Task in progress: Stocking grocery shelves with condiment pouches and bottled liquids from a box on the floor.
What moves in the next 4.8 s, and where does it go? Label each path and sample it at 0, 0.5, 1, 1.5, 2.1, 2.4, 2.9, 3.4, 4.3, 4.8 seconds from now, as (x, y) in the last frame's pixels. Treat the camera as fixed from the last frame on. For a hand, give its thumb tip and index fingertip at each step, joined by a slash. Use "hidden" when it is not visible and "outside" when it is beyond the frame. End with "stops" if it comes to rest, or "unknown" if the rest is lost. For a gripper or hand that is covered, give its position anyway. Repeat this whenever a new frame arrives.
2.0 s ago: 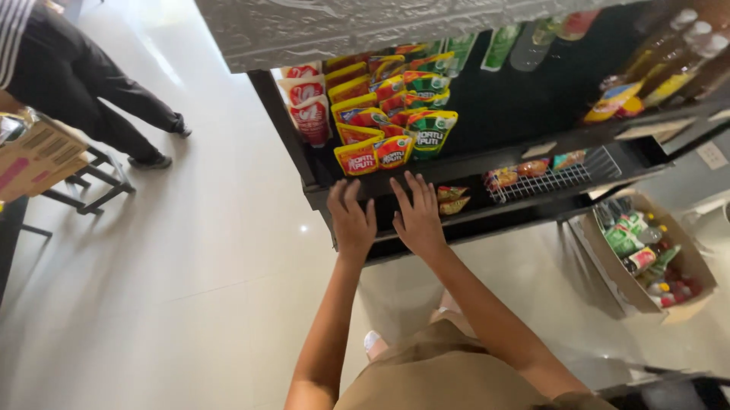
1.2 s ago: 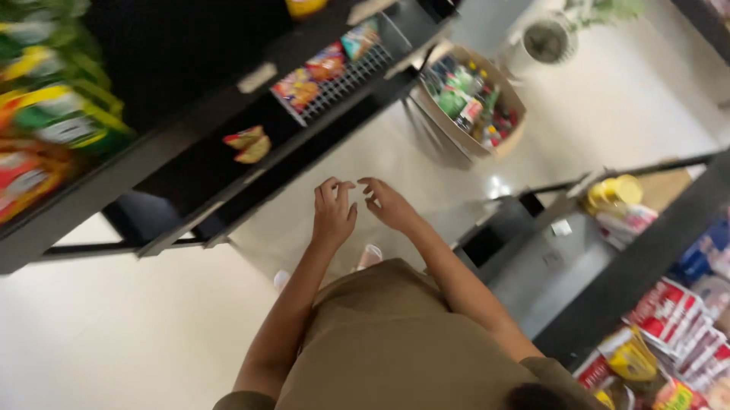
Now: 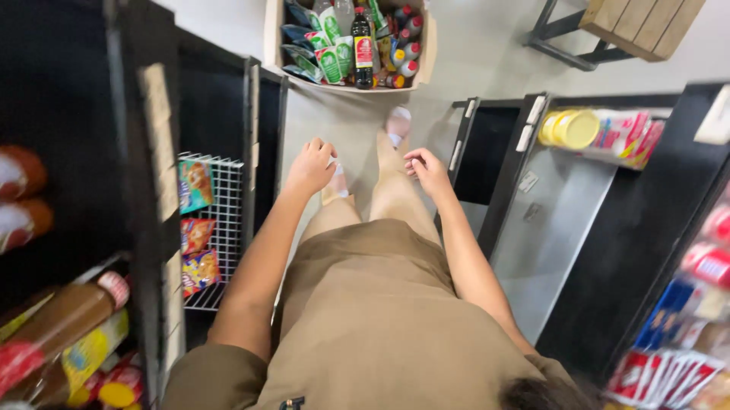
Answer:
left hand: (335, 167)/(333, 155) (330, 133)/(326, 126) (317, 126)/(313, 119) (299, 162)/(293, 157) (285, 352)/(282, 348) outside outside outside outside outside
right hand: (413, 160)/(406, 158) (435, 103)/(428, 102) (432, 82)/(425, 82) (377, 88)/(371, 90) (268, 227)/(261, 238) (235, 400)/(238, 406) outside outside outside outside

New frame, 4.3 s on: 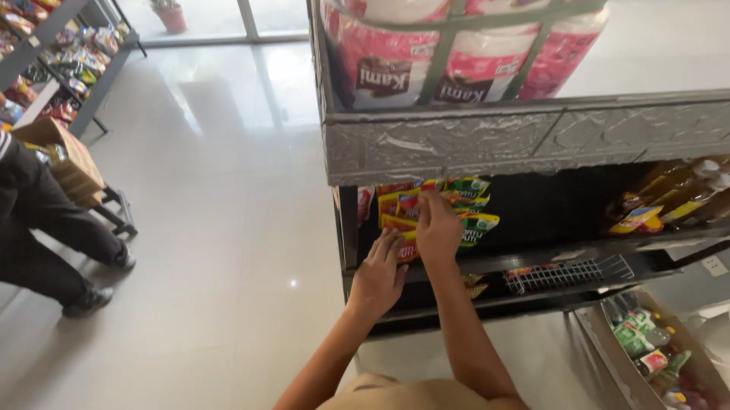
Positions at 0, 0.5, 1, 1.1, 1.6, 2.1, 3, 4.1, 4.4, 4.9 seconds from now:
yellow and red condiment pouch: (413, 204) (375, 285) (268, 277) (269, 269) (341, 264) (443, 281) (467, 235) (476, 218) (480, 218) (480, 223)
red and white pouch: (364, 205) (364, 205) (364, 205) (364, 205) (400, 252) (501, 294) (585, 297) stops
red and white pouch: hidden (344, 185) (344, 185) (344, 185) (344, 185) (344, 185) (514, 235) (576, 269) stops
red and white pouch: hidden (339, 165) (339, 165) (339, 165) (339, 165) (339, 165) (339, 165) (554, 178) (578, 196) (593, 198)
left hand: (403, 267)/(401, 237) (376, 320)/(365, 267) (268, 292)/(269, 265) (274, 280)/(273, 260) (336, 270)/(341, 252) (437, 286)/(448, 271) (466, 238)/(474, 220) (491, 215)/(492, 200) (492, 217)/(497, 199) (492, 220)/(497, 204)
right hand: (422, 199)/(424, 195) (377, 286)/(374, 286) (267, 278)/(267, 271) (275, 270)/(272, 260) (380, 251)/(393, 250) (494, 310)/(504, 299) (503, 260)/(514, 264) (504, 219)/(545, 218) (537, 261)/(568, 258) (527, 222)/(540, 222)

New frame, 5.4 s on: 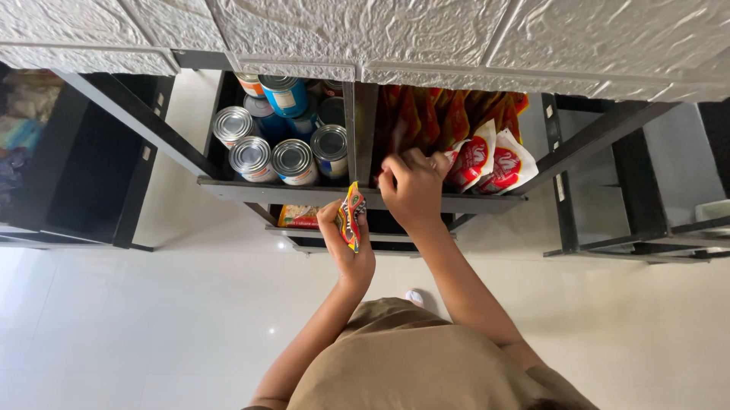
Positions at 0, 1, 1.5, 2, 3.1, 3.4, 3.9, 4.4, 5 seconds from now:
yellow and red condiment pouch: (352, 218) (400, 146) outside stops
red and white pouch: (452, 155) (456, 154) (440, 160) outside stops
red and white pouch: (401, 134) (418, 157) (413, 158) (413, 185) outside stops
left hand: (361, 214)/(344, 204) (399, 167)/(391, 154) (410, 185)/(405, 161) (407, 198)/(413, 170) (551, 366)/(563, 361) (651, 373)/(668, 367) outside (667, 249)/(666, 229) (591, 147)/(585, 134)
right hand: (385, 169)/(388, 174) (439, 184)/(451, 162) (414, 180)/(440, 152) (442, 227)/(470, 218) (568, 348)/(571, 336) (658, 382)/(666, 371) outside (691, 241)/(686, 236) (599, 118)/(593, 116)

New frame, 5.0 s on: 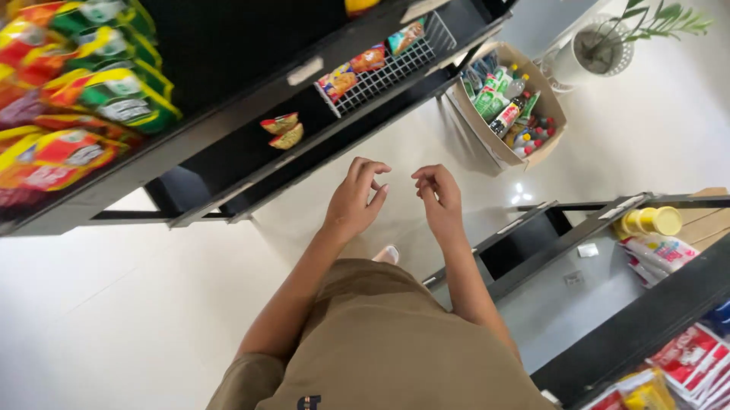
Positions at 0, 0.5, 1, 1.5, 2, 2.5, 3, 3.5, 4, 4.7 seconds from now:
left hand: (387, 189)/(387, 173) (440, 106)/(444, 95) (530, 42)/(542, 22) (424, 68)/(420, 56) (172, 62)/(162, 56) (163, 38)/(141, 38) (117, 55)/(99, 49) (143, 48)/(141, 66) (152, 48)/(137, 49) (190, 22)/(168, 15)
right hand: (424, 185)/(418, 177) (459, 117)/(452, 110) (539, 64)/(542, 51) (457, 47)/(443, 38) (176, 34)/(149, 2) (115, 22)/outside (85, 34)/outside (74, 8)/outside (133, 31)/outside outside

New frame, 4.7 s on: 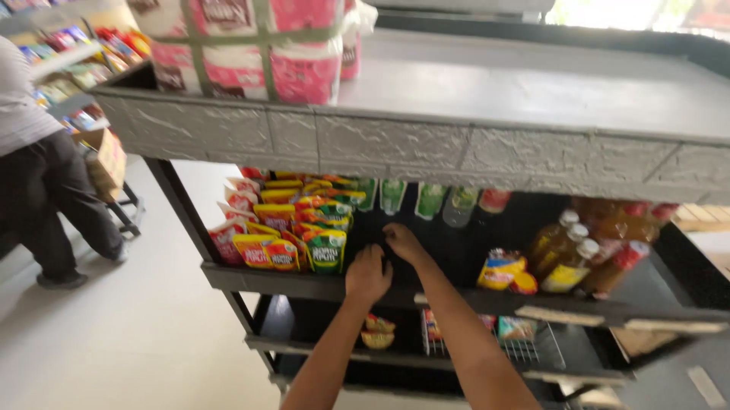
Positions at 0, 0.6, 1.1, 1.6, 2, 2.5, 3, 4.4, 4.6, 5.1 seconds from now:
green and white vinegar pouch: (366, 194) (366, 194) (388, 211) (384, 212) (392, 200) (392, 191) (381, 193) hidden hidden hidden
green and white vinegar pouch: (392, 196) (392, 196) (392, 196) (392, 196) (392, 196) (392, 196) (383, 175) hidden hidden hidden
left hand: (389, 265)/(380, 254) (391, 263)/(379, 248) (385, 267)/(378, 249) (388, 226)/(382, 220) (388, 231)/(373, 220) (394, 245)/(388, 236) (399, 244)/(392, 237) outside outside outside
right hand: (388, 236)/(384, 229) (367, 208)/(361, 200) (383, 243)/(379, 233) (389, 264)/(381, 252) (390, 229)/(392, 222) (382, 214)/(394, 206) (376, 211)/(381, 196) outside outside outside

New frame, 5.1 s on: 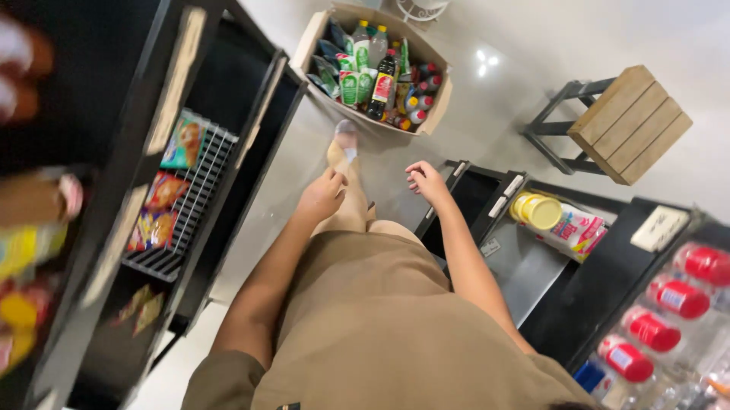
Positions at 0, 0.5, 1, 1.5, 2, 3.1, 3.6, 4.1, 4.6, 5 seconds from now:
pair of green and white pouches: (356, 87) (356, 87) (356, 87) (354, 96) (360, 106) (379, 174) (274, 232) (196, 324) (45, 344) (24, 333)
left hand: (343, 193)/(344, 184) (371, 113)/(374, 109) (356, 66)/(359, 59) (361, 71)/(364, 48) (370, 73)/(373, 68) (341, 119)/(335, 118) (268, 272)/(256, 260) outside/(137, 401) outside outside
right hand: (413, 173)/(409, 171) (449, 134)/(444, 132) (415, 83)/(411, 83) (409, 84)/(403, 84) (413, 91)/(408, 92) (370, 143)/(355, 140) (265, 267)/(246, 250) outside outside outside

